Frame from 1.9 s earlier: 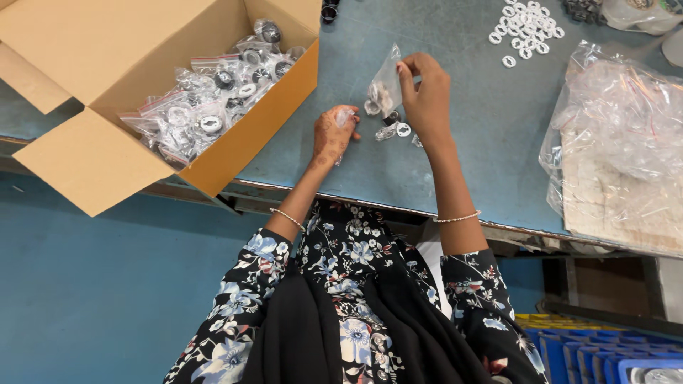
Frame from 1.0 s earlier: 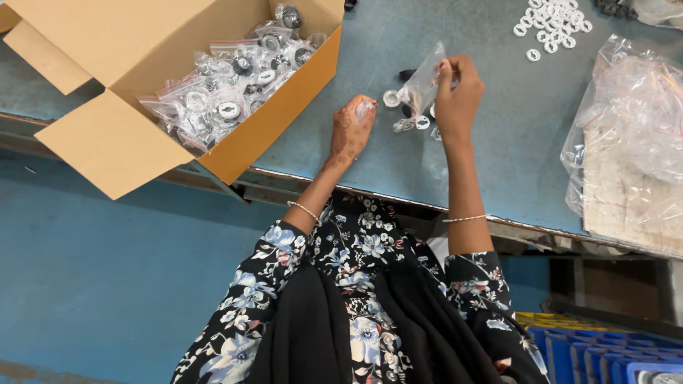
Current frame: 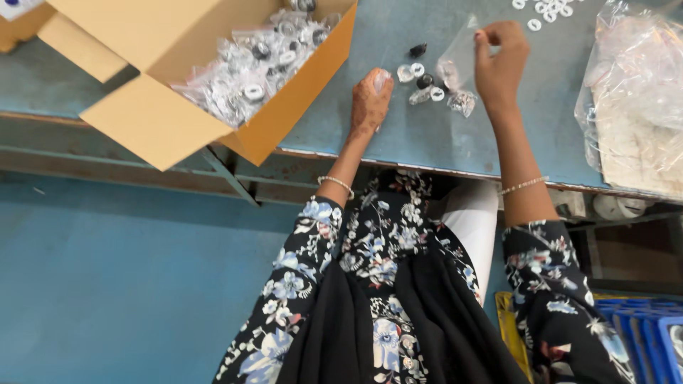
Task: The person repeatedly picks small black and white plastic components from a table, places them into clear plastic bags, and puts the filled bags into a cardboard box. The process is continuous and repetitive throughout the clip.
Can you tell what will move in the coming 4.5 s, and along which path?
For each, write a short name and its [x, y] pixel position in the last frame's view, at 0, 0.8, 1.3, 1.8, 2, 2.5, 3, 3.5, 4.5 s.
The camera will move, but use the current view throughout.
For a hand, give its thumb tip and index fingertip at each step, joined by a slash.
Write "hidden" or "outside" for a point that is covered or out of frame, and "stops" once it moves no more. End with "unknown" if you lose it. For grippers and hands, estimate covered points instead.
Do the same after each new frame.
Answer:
crumpled wad of clear plastic bags: [380, 81] [375, 82] [376, 83] [374, 83] [376, 87] [389, 90] [391, 72] [384, 79] [310, 122]
clear zip bag: [457, 58] [410, 54] [437, 22] [418, 52] [422, 68] [435, 85] [483, 78] [405, 95] hidden
small packet of screws: hidden hidden hidden hidden hidden [412, 85] [407, 68] [416, 52] [416, 52]
left hand: [390, 77]/[385, 80] [388, 76]/[389, 81] [389, 77]/[392, 77] [395, 77]/[389, 76] [397, 86]/[393, 72] [403, 92]/[399, 90] [400, 74]/[397, 66] [402, 74]/[403, 69] [271, 58]/[293, 104]
right hand: [478, 31]/[482, 36] [429, 66]/[439, 55] [444, 40]/[443, 43] [426, 68]/[424, 72] [420, 84]/[419, 88] [432, 97]/[428, 97] [478, 99]/[478, 97] [396, 108]/[397, 90] [300, 33]/[297, 17]

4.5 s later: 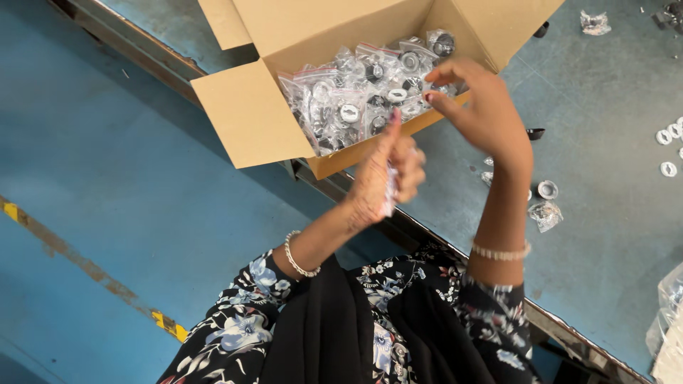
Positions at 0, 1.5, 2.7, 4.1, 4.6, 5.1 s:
crumpled wad of clear plastic bags: [390, 187] [445, 205] [438, 196] [440, 188] [468, 198] [464, 187]
clear zip bag: hidden [465, 221] [464, 209] [469, 201] [481, 213] [494, 214]
left hand: [386, 116]/[382, 160] [451, 215]/[450, 212] [456, 209]/[455, 213] [454, 199]/[443, 193] [481, 211]/[468, 204] [484, 206]/[481, 197]
right hand: [424, 101]/[429, 84] [479, 217]/[482, 213] [474, 214]/[467, 212] [478, 217]/[481, 218] [507, 218]/[483, 207] [521, 224]/[506, 217]

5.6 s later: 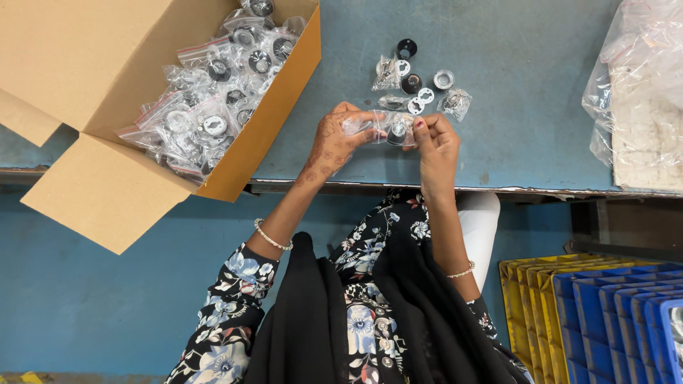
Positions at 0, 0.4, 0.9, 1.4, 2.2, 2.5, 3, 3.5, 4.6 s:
crumpled wad of clear plastic bags: [353, 126] [352, 114] [375, 105] [384, 102] [376, 105] [321, 140] [64, 137] hidden hidden
clear zip bag: [393, 128] [403, 116] [426, 103] [420, 108] [432, 99] [430, 101] [424, 100] [433, 104] hidden
small packet of screws: hidden hidden [398, 102] hidden hidden [351, 109] stops
white slotted disc: hidden hidden hidden hidden hidden hidden [404, 108] [335, 93] [335, 93]
left hand: [382, 137]/[382, 117] [370, 115]/[365, 113] [394, 110]/[390, 96] [408, 111]/[394, 101] [397, 109]/[397, 101] [351, 138]/[351, 125] [97, 138]/[99, 133] [144, 109]/[131, 98] unknown
right hand: [419, 120]/[413, 128] [438, 112]/[431, 120] [453, 104]/[450, 105] [417, 114]/[422, 104] [437, 111]/[434, 109] [433, 111]/[434, 110] [430, 103]/[425, 96] [419, 100]/[425, 99] [457, 98]/[445, 111]

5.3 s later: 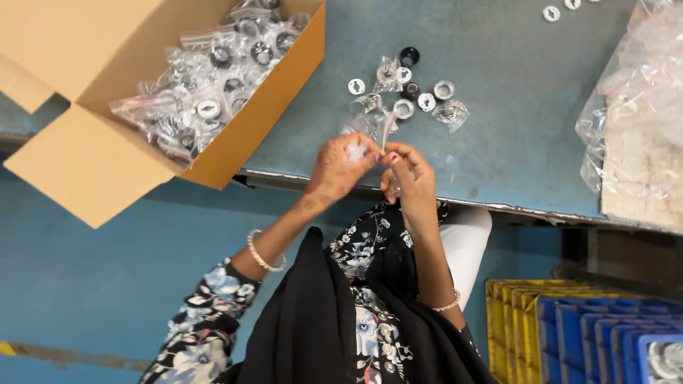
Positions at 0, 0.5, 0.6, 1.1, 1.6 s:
crumpled wad of clear plastic bags: [355, 151] [366, 167] [363, 168] [347, 152] [354, 135]
clear zip bag: [369, 128] [376, 145] [378, 148] [371, 139] [379, 137]
left hand: [377, 154]/[374, 152] [389, 171]/[384, 172] [389, 172]/[384, 174] [361, 151]/[351, 148] [371, 136]/[365, 124]
right hand: [393, 156]/[386, 148] [399, 160]/[393, 164] stops

